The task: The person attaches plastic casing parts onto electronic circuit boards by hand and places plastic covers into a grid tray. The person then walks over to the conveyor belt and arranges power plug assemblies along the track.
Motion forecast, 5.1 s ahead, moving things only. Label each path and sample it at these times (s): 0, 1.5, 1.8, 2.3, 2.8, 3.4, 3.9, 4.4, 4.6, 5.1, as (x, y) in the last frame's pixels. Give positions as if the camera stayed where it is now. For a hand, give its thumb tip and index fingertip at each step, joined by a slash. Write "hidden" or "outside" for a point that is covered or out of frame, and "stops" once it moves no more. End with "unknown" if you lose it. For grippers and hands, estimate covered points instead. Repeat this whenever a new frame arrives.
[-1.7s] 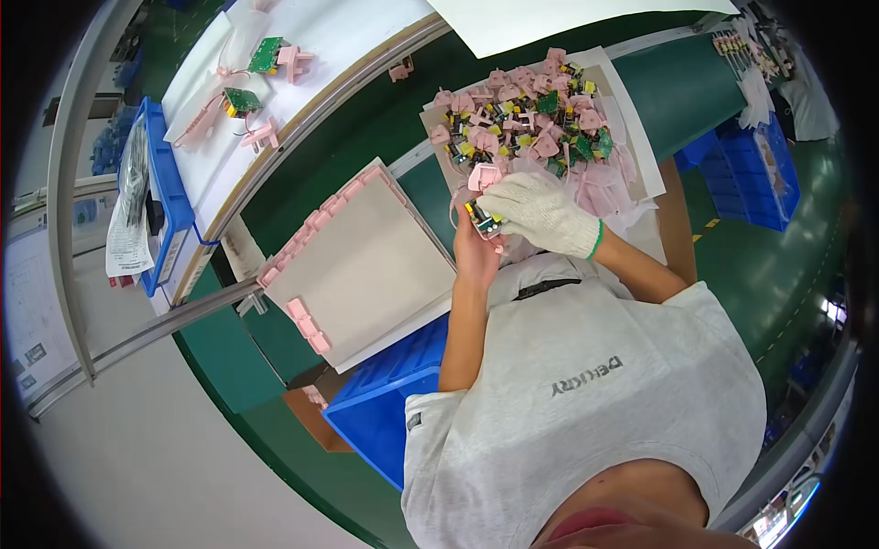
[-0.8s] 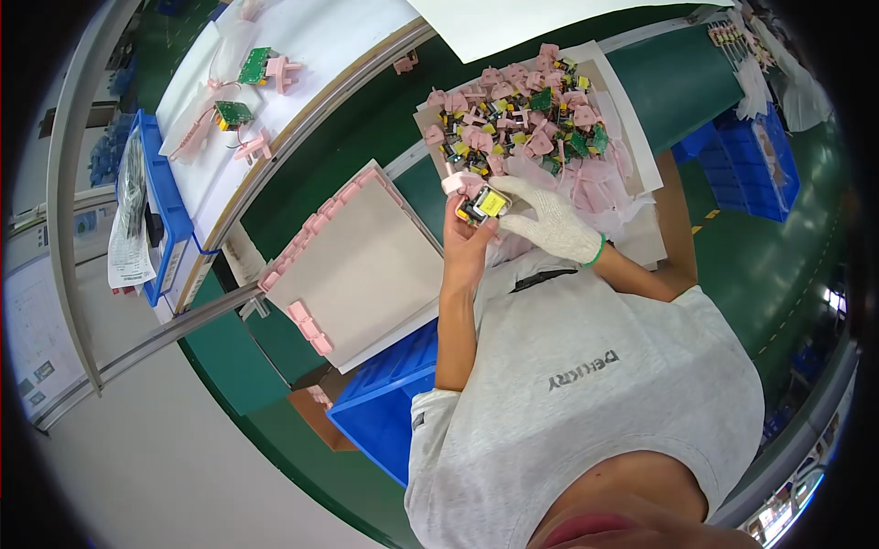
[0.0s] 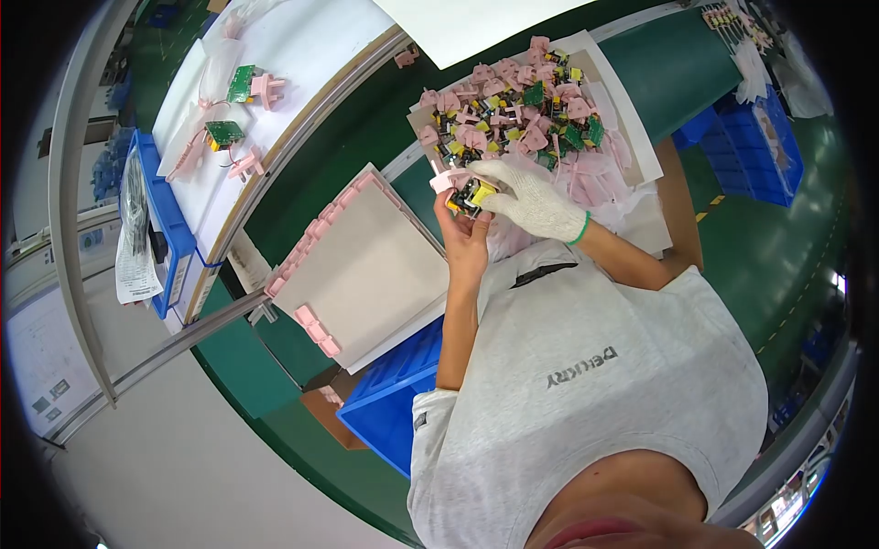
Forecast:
circuit board with pink plug and casing: (470, 195) (487, 203) (485, 213) (481, 208) (498, 214) (429, 229) (349, 168) (350, 148) (350, 141) (351, 123)
pink square plastic cover: (305, 316) (305, 316) (305, 316) (305, 316) (305, 316) (305, 316) (305, 316) (305, 316) (305, 316) (310, 287)
pink square plastic cover: (317, 332) (317, 332) (317, 332) (317, 332) (317, 332) (317, 332) (317, 332) (317, 332) (317, 332) (314, 308)
pink square plastic cover: (330, 347) (330, 347) (330, 347) (330, 347) (330, 347) (330, 347) (330, 347) (330, 347) (330, 347) (326, 325)
left hand: (489, 210)/(452, 182) (493, 220)/(468, 185) (494, 229)/(478, 197) (472, 207)/(462, 190) (492, 212)/(474, 185) (366, 238)/(358, 201) (313, 178)/(305, 179) (305, 182)/(293, 182) (283, 277)/(273, 285) (330, 290)/(315, 291)
right hand: (485, 200)/(475, 172) (495, 208)/(487, 185) (500, 215)/(493, 197) (494, 204)/(482, 179) (497, 192)/(470, 152) (502, 265)/(485, 238) (383, 127)/(388, 117) (485, 273)/(474, 255) (486, 235)/(475, 216) (504, 232)/(494, 207)

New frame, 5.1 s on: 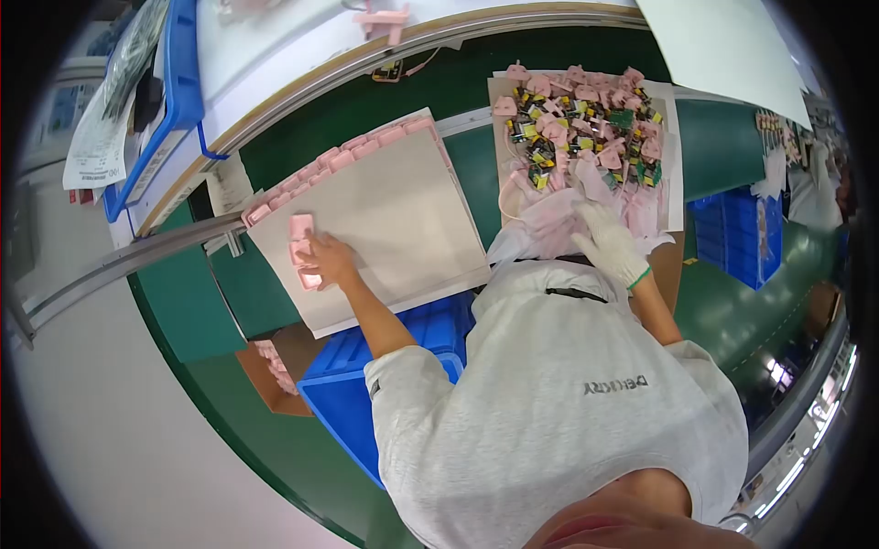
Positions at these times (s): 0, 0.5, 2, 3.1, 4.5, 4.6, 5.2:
pink square plastic cover: (302, 226) (441, 185) stops
pink square plastic cover: (301, 253) (413, 200) stops
pink square plastic cover: (310, 277) (408, 233) stops
left hand: (327, 236)/(306, 233) (459, 219)/(440, 200) (599, 186)/(586, 162) (677, 152)/(674, 155) (634, 186)/(634, 163) (628, 187)/(625, 163) (635, 199)/(624, 164)
right hand: (580, 236)/(578, 208) (623, 188)/(627, 171) (628, 222)/(634, 210) (657, 208)/(642, 188) (642, 201)/(654, 173) (644, 207)/(654, 180) (638, 213)/(660, 173)

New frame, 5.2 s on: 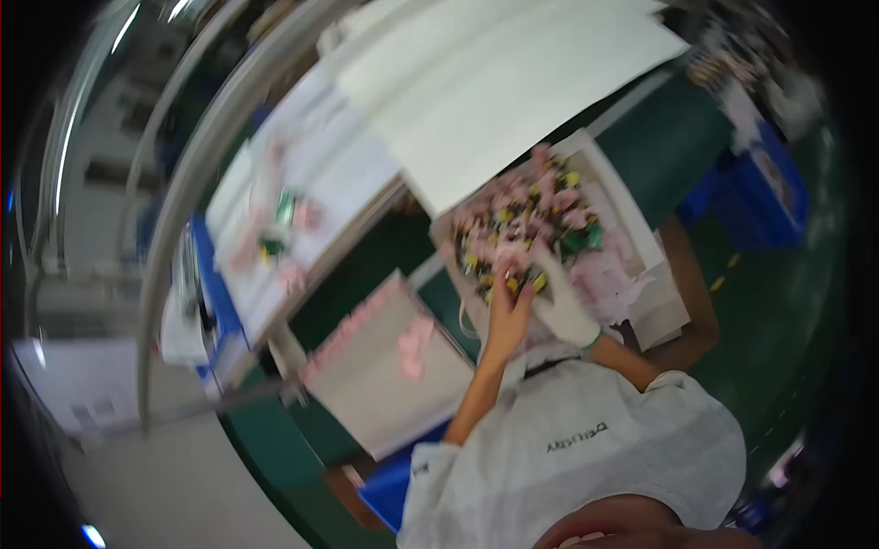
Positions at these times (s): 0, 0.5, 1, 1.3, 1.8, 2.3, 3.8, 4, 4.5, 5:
circuit board with pink plug: hidden (539, 282) (542, 277) (543, 266) (516, 297) (505, 302) (485, 302) stops
pink square plastic cover: (422, 328) (422, 328) (423, 325) (424, 316) (496, 315) (485, 314) hidden hidden hidden hidden
left hand: (528, 288)/(511, 263) (448, 301)/(437, 285) (435, 335)/(409, 316) (437, 325)/(411, 306) (514, 330)/(492, 291) (493, 319)/(468, 290) (463, 293)/(492, 282) (457, 292)/(487, 282) (452, 293)/(480, 278) (463, 291)/(482, 281)
right hand: (534, 299)/(537, 253) (548, 274)/(524, 271) (554, 266)/(535, 266) (541, 284)/(537, 267) (517, 320)/(512, 285) (511, 325)/(497, 292) (504, 316)/(484, 291) (499, 316)/(480, 293) unknown

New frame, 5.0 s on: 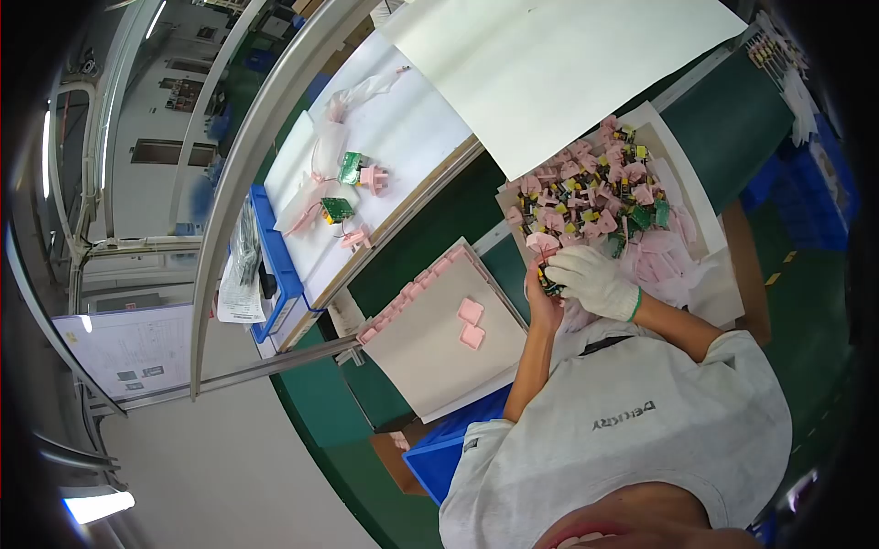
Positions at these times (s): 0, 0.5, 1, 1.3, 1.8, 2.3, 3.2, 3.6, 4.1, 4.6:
circuit board with pink plug: (551, 279) (549, 278) (554, 269) (553, 269) (539, 286) (543, 280) (557, 268) (565, 279) (566, 284) (571, 284)
left hand: (531, 261)/(550, 253) (530, 262)/(550, 251) (530, 257)/(553, 249) (527, 256)/(554, 245) (519, 276)/(535, 261) (522, 275)/(529, 260) (565, 288)/(549, 262) (567, 292)/(551, 266) (551, 286)/(543, 267) (558, 290)/(557, 266)
right hand: (568, 291)/(552, 272) (570, 289)/(551, 275) (577, 281)/(562, 265) (576, 281)/(562, 266) (557, 291)/(540, 282) (561, 285)/(555, 251) (570, 278)/(569, 249) (574, 290)/(569, 254) (571, 293)/(561, 260) (573, 294)/(570, 271)

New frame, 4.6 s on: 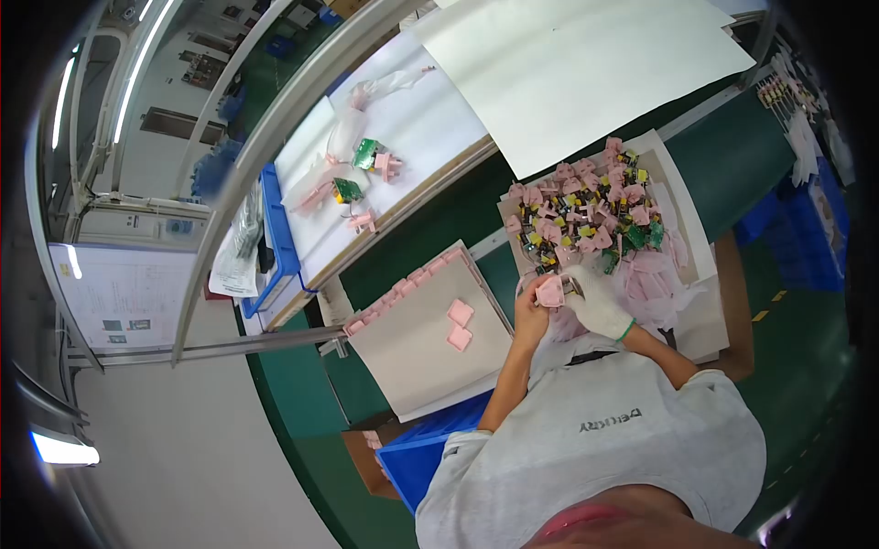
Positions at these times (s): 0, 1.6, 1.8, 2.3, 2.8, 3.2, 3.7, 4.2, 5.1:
circuit board with pink plug: (564, 288) (561, 269) (564, 265) (442, 275) (440, 208) (448, 216) (467, 202) stops
left hand: (551, 296)/(551, 273) (552, 280)/(544, 259) (549, 273)/(538, 253) (440, 282)/(427, 270) (446, 206)/(435, 206) (444, 225)/(445, 223) (461, 323)/(435, 305) (465, 318)/(443, 306) (478, 318)/(449, 305)
right hand: (565, 300)/(564, 277) (567, 273)/(566, 251) (581, 309)/(577, 275) (568, 316)/(561, 296) (506, 250)/(506, 232) (610, 298)/(612, 286) (605, 281)/(605, 267) (634, 260)/(635, 245) (647, 241)/(660, 219)

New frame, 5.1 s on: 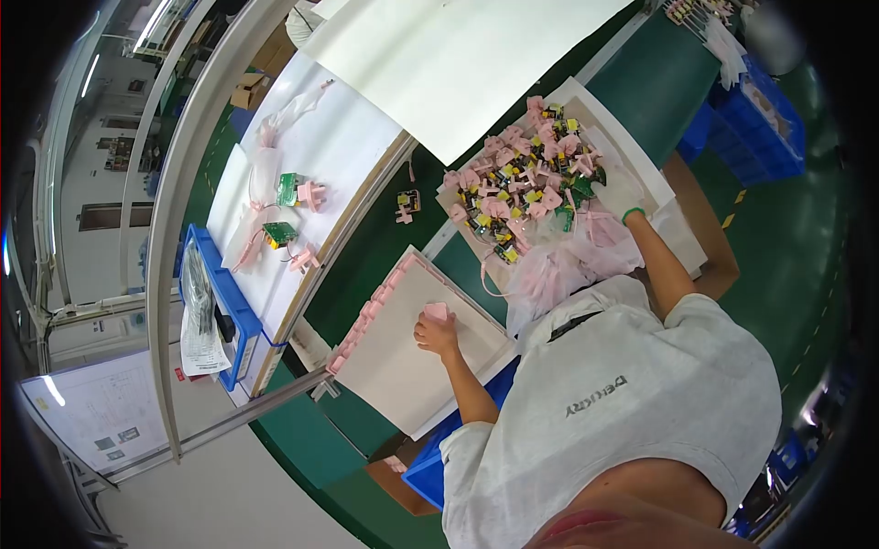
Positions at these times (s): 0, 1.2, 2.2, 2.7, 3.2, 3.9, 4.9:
circuit board with pink plug: (595, 174) (627, 219) (529, 233) (528, 244) (529, 237) (536, 239) (522, 232)
pink square plastic cover: (435, 313) (500, 241) hidden hidden hidden hidden hidden
left hand: (453, 316)/(421, 313) (469, 247)/(471, 229) (495, 229)/(512, 207) (488, 232)/(514, 206) (497, 231)/(515, 214) (530, 247)/(513, 218) (536, 252)/(507, 223)
right hand: (597, 187)/(603, 161) (629, 229)/(612, 172) (539, 256)/(523, 216) (552, 262)/(534, 227) (552, 252)/(531, 216) (554, 254)/(531, 219) (538, 243)/(532, 213)

